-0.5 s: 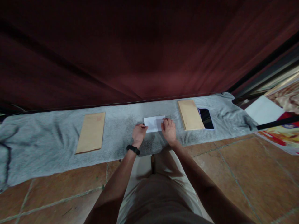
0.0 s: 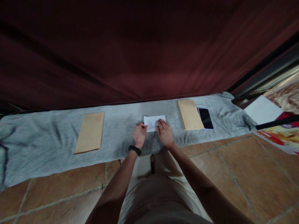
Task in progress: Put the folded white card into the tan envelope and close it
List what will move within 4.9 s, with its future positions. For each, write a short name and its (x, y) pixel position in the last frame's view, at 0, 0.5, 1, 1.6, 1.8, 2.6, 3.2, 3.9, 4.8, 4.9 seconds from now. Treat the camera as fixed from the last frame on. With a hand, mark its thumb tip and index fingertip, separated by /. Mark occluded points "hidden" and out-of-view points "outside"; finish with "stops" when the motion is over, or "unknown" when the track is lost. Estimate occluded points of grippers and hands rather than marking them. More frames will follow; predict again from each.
left hand: (146, 126)/(145, 128) (154, 134)/(154, 126) (155, 138)/(154, 127) (157, 139)/(153, 128) (156, 139)/(153, 128) (149, 127)/(147, 119) unknown
right hand: (157, 128)/(157, 121) (158, 128)/(157, 122) (154, 128)/(153, 122) (165, 126)/(166, 119) (156, 127)/(156, 120) (155, 128)/(156, 120) (163, 129)/(163, 121) (159, 133)/(160, 125) (161, 132)/(160, 125) (162, 130)/(162, 121)

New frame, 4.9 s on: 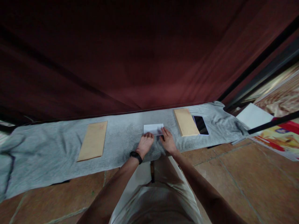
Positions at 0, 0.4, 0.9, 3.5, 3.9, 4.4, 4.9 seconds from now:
folded white card: (154, 129) (149, 127) (150, 135) (166, 135) stops
tan envelope: (93, 141) (93, 141) (93, 141) (95, 139) (120, 138) (136, 145) (132, 144)
left hand: (150, 139)/(153, 137) (150, 136)/(149, 136) (143, 137)/(140, 138) (92, 137)/(89, 139) (118, 142)/(116, 141) (133, 148)/(131, 147) (127, 148)/(128, 145)
right hand: (161, 137)/(161, 129) (161, 132)/(158, 132) (162, 136)/(163, 131) (172, 144)/(173, 141) (143, 151)/(142, 147) (149, 154)/(147, 152) (146, 147)/(145, 147)

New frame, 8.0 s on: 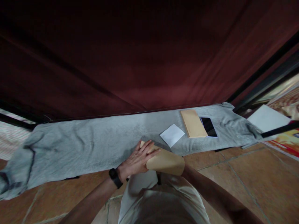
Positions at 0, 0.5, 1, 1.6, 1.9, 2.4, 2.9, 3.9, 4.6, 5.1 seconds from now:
folded white card: (172, 135) (172, 135) (172, 135) (170, 134) (170, 135) (170, 138) (170, 142) (166, 146) stops
tan envelope: (160, 159) (160, 164) (145, 149) (138, 146) (138, 147) (138, 146) (139, 147) (145, 145) (147, 147) (150, 144)
left hand: (147, 167)/(159, 151) (153, 172)/(167, 159) (142, 156)/(151, 141) (136, 155)/(139, 137) (136, 157)/(138, 137) (136, 157)/(139, 137) (137, 157)/(141, 137) (142, 154)/(147, 138) (144, 155)/(152, 140) (150, 155)/(154, 138)

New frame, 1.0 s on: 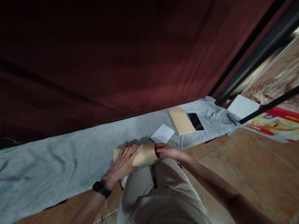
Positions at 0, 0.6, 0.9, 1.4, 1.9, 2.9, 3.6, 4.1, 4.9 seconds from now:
folded white card: (162, 134) (161, 135) (161, 136) (161, 140) (161, 144) (157, 148) (157, 147) (157, 146) (160, 143)
tan envelope: (136, 156) (128, 154) (128, 155) (129, 154) (130, 154) (136, 152) (138, 153) (140, 150) (141, 147)
left hand: (134, 163)/(141, 147) (128, 164)/(128, 144) (127, 166)/(127, 144) (128, 166)/(128, 144) (129, 165)/(130, 144) (134, 161)/(137, 144) (136, 162)/(142, 145) (142, 161)/(144, 142) (126, 146)/(125, 145)

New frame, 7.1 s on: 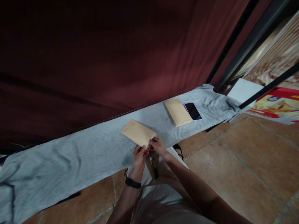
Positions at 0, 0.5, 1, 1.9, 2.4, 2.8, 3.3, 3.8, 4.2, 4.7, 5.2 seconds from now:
tan envelope: (138, 133) (139, 133) (140, 132) (144, 130) stops
left hand: (146, 145)/(143, 146) (146, 145)/(143, 147) (146, 145)/(143, 145) (141, 144)/(139, 140) (145, 147)/(147, 142) (145, 148)/(148, 144) (145, 147)/(148, 145) (145, 145)/(146, 145) (148, 151)/(151, 144) (149, 153)/(151, 143) (149, 154)/(147, 145)
right hand: (148, 142)/(149, 143) (149, 142)/(148, 144) (155, 140)/(155, 142) (154, 141)/(151, 140) (154, 143)/(151, 141) (153, 143)/(151, 141) (154, 143)/(152, 142) (154, 141)/(153, 141) (155, 140)/(153, 141) (150, 152)/(148, 143) (155, 150)/(153, 141)

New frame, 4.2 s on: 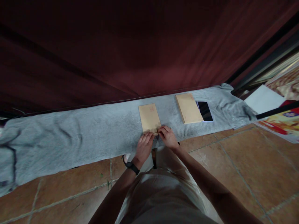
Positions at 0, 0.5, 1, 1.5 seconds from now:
left hand: (150, 142)/(155, 136) (152, 145)/(155, 135) (151, 146)/(150, 136) (146, 145)/(147, 137)
right hand: (159, 133)/(157, 133) (153, 144)/(152, 135) (159, 143)/(157, 134) (150, 145)/(150, 136)

